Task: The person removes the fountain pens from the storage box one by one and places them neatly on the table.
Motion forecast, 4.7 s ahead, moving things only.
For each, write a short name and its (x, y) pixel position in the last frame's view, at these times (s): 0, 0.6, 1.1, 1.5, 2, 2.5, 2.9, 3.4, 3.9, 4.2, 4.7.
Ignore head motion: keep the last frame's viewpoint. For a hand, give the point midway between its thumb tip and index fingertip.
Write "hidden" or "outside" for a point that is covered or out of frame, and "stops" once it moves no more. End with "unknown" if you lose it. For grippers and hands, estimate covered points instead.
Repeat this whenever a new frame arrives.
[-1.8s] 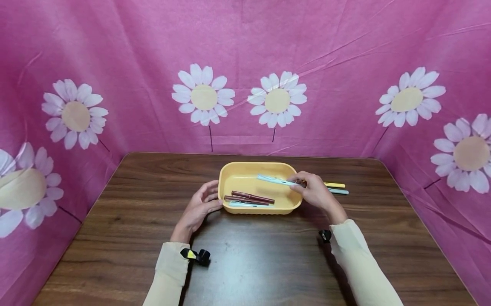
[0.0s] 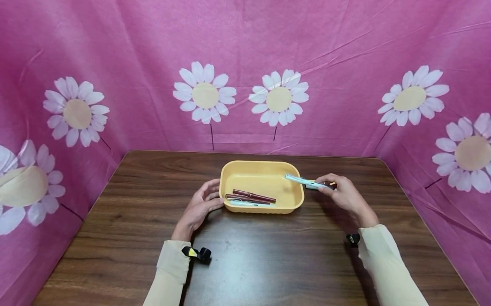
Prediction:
light blue fountain pen: (307, 182) (320, 186) (327, 189) stops
right hand: (324, 187) (337, 191) (345, 194) (346, 196) (346, 196) (345, 197) (347, 194) (344, 192) (336, 185) (328, 180) (311, 177)

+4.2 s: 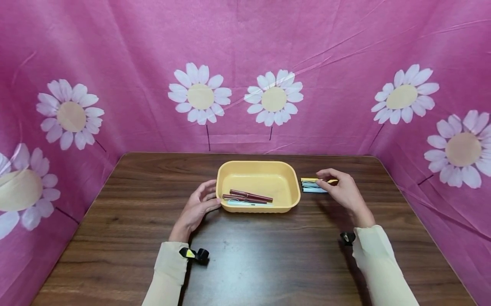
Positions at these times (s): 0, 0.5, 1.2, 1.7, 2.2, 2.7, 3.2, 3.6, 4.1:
right hand: (324, 179) (306, 176) (286, 175) (274, 178) (262, 186) (254, 193) (254, 198) (254, 196) (256, 194)

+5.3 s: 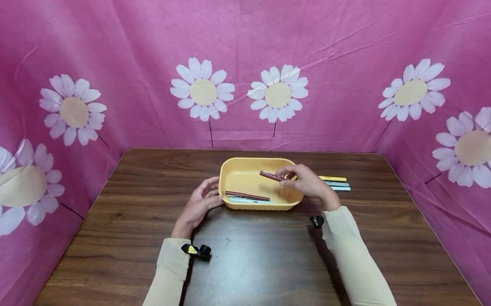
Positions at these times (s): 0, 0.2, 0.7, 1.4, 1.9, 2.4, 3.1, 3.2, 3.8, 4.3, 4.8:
dark red fountain pen: (280, 178) (282, 179) (291, 176) (301, 177) (309, 176) (315, 174) (321, 173) (321, 173) (318, 171) (318, 170) (322, 172)
right hand: (284, 181) (286, 181) (296, 178) (305, 179) (314, 178) (321, 177) (328, 175) (328, 174) (325, 173) (325, 173) (324, 169)

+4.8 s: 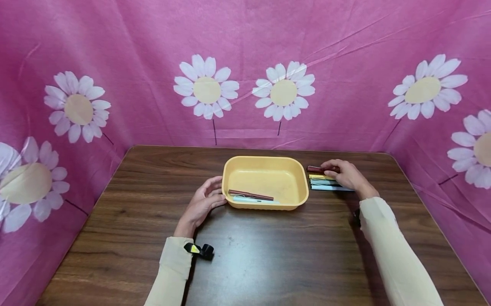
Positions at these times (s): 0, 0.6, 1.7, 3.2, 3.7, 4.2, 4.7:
right hand: (330, 170) (327, 166) (300, 165) (262, 186) (257, 193) (258, 199) (260, 200)

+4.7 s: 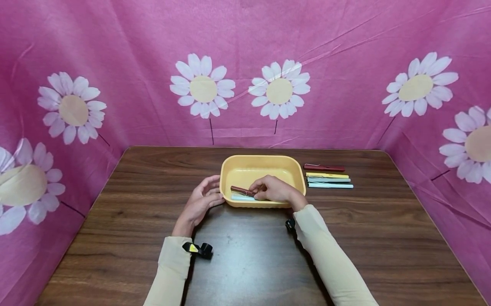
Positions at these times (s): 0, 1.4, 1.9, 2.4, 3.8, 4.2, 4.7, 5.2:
dark red fountain pen: (251, 194) (263, 180) (270, 178) (278, 175) (307, 176) (311, 179) (316, 181) (324, 184)
right hand: (256, 197) (269, 184) (278, 182) (286, 178) (317, 180) (320, 183) (327, 184) (335, 187)

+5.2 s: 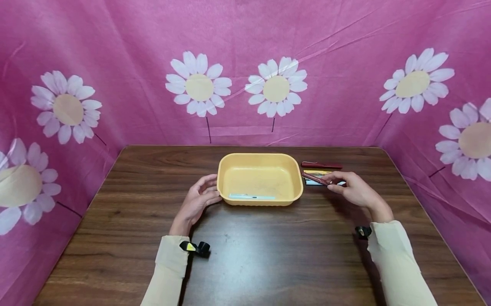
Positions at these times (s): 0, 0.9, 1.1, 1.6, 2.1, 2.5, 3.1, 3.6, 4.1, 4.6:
right hand: (332, 185) (336, 190) (337, 191) (338, 191) (338, 189) (335, 185) (323, 177) (308, 173) (295, 173) (279, 178)

